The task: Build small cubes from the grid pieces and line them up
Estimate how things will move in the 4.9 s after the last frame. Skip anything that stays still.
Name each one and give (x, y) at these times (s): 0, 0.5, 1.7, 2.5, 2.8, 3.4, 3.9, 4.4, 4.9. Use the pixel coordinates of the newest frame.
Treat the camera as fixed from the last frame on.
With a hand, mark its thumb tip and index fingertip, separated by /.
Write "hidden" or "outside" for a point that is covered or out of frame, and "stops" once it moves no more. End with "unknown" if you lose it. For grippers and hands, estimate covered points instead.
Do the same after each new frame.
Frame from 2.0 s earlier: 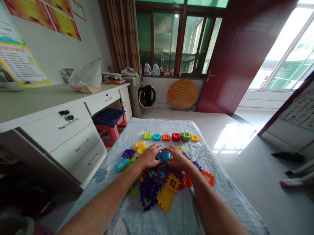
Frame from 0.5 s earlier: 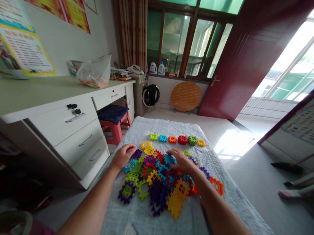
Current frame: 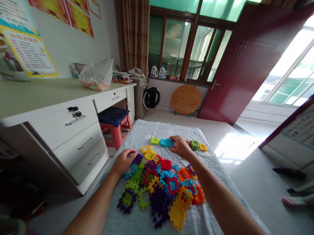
yellow frame grid piece: (147, 150) (147, 150) (147, 150) (147, 148) (157, 148) (171, 153) stops
yellow grid piece: (151, 155) (151, 155) (151, 155) (151, 155) (151, 155) (151, 155) (151, 155) (151, 155) (164, 162)
right hand: (170, 149)/(169, 140) (163, 146)/(163, 138) (155, 145)/(156, 136) (151, 149)/(147, 149) (161, 144)/(157, 142) (175, 151)/(174, 150) (169, 156)/(171, 148) (167, 159)/(166, 153) (162, 169)/(161, 158)

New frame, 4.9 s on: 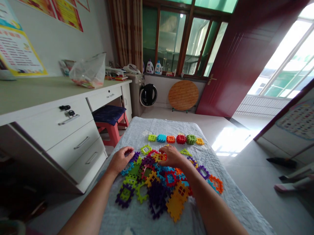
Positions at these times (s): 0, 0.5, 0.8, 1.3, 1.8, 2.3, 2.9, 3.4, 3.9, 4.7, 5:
yellow frame grid piece: (167, 149) (167, 149) (168, 149) (168, 149) (196, 135) (200, 139) (199, 140) (198, 140) (199, 141) hidden hidden
yellow grid piece: (161, 157) (169, 144) (167, 147) (167, 147) (197, 133) (202, 138) (200, 139) (199, 139) (199, 140) (203, 142) (203, 142)
dark purple frame grid piece: hidden hidden hidden hidden (190, 162) (190, 162) (190, 162) (190, 162) (190, 162) (188, 160) (198, 156)
right hand: (160, 163)/(159, 154) (169, 146)/(171, 141) (166, 150)/(169, 146) (166, 151)/(169, 144) (194, 138)/(196, 127) (202, 142)/(199, 133) (200, 145)/(196, 134) (199, 146)/(195, 136) (200, 146)/(195, 139) (188, 167)/(186, 156) (197, 161)/(195, 152)

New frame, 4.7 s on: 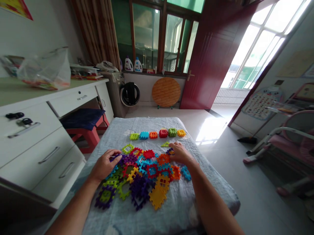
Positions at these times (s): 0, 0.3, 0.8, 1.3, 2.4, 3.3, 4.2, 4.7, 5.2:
dark purple frame grid piece: (170, 151) (178, 146) (179, 149) (178, 148) (177, 147) (178, 145) (161, 151) (155, 152) (155, 152)
dark purple frame grid piece: (183, 159) (183, 159) (183, 159) (182, 154) (177, 146) (178, 145) (160, 151) (155, 152) (155, 152)
left hand: (122, 156)/(121, 153) (121, 154)/(120, 152) (121, 155)/(120, 153) (121, 156)/(120, 153) (122, 156)/(120, 153) (122, 156)/(121, 153) (152, 157)/(153, 146) (155, 158)/(156, 151) (154, 159)/(155, 149)
right hand: (170, 157)/(168, 148) (177, 151)/(176, 143) (179, 153)/(181, 149) (180, 150)/(181, 150) (175, 151)/(174, 143) (176, 148)/(178, 141) (161, 157)/(159, 142) (156, 158)/(156, 144) (157, 158)/(156, 147)

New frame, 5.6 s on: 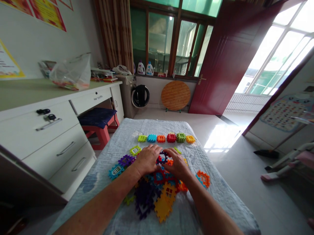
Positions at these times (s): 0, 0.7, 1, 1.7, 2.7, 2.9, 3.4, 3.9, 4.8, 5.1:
dark purple frame grid piece: (162, 158) (136, 141) (133, 138) (134, 138) (131, 138) (131, 138) (131, 138) (131, 138) hidden hidden
dark purple frame grid piece: (162, 157) (136, 140) (133, 137) (134, 137) (131, 137) (131, 137) (131, 137) (131, 137) hidden hidden
dark purple grid piece: (127, 161) (127, 161) (127, 161) (127, 161) (124, 151) (125, 154) (122, 152) (122, 149) (134, 135) (135, 136)
left hand: (161, 166)/(162, 153) (135, 146)/(138, 138) (129, 143)/(134, 136) (129, 142)/(135, 136) (126, 145)/(127, 152) (126, 146)/(124, 154) (120, 151)/(122, 146) (120, 154)/(125, 143) (130, 140)/(136, 134) (130, 141)/(136, 137)
right hand: (164, 164)/(162, 151) (170, 157)/(170, 146) (171, 156)/(169, 148) (171, 156)/(170, 148) stops

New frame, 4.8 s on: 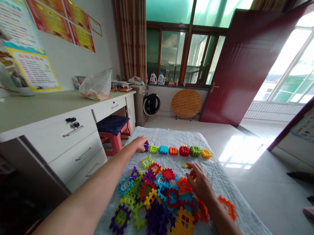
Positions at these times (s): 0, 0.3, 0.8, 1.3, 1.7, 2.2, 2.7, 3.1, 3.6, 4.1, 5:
violet lattice grid piece: (149, 177) (149, 177) (149, 177) (150, 173) (148, 163) (145, 174) (145, 170) (145, 167) (145, 163) (145, 174) (147, 175)
left hand: (142, 150)/(148, 144) (142, 152)/(148, 147) (144, 154)/(149, 143) (151, 180)/(152, 172) (146, 167)/(151, 166) (146, 178)/(147, 168) (149, 183)/(152, 175) (152, 182)/(154, 175) (143, 167)/(147, 167) (147, 183)/(148, 175) (150, 182)/(145, 172)

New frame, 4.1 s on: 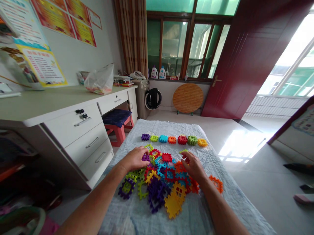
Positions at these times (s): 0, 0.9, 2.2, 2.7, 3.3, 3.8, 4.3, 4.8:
violet lattice grid piece: (146, 157) (148, 158) (135, 145) (134, 137) stops
left hand: (147, 163)/(148, 157) (150, 163)/(146, 156) (132, 150)/(135, 145) (131, 142)/(135, 136) (132, 141)/(137, 138) (136, 140)/(139, 129) (139, 153)/(139, 151) (136, 151)/(135, 151)

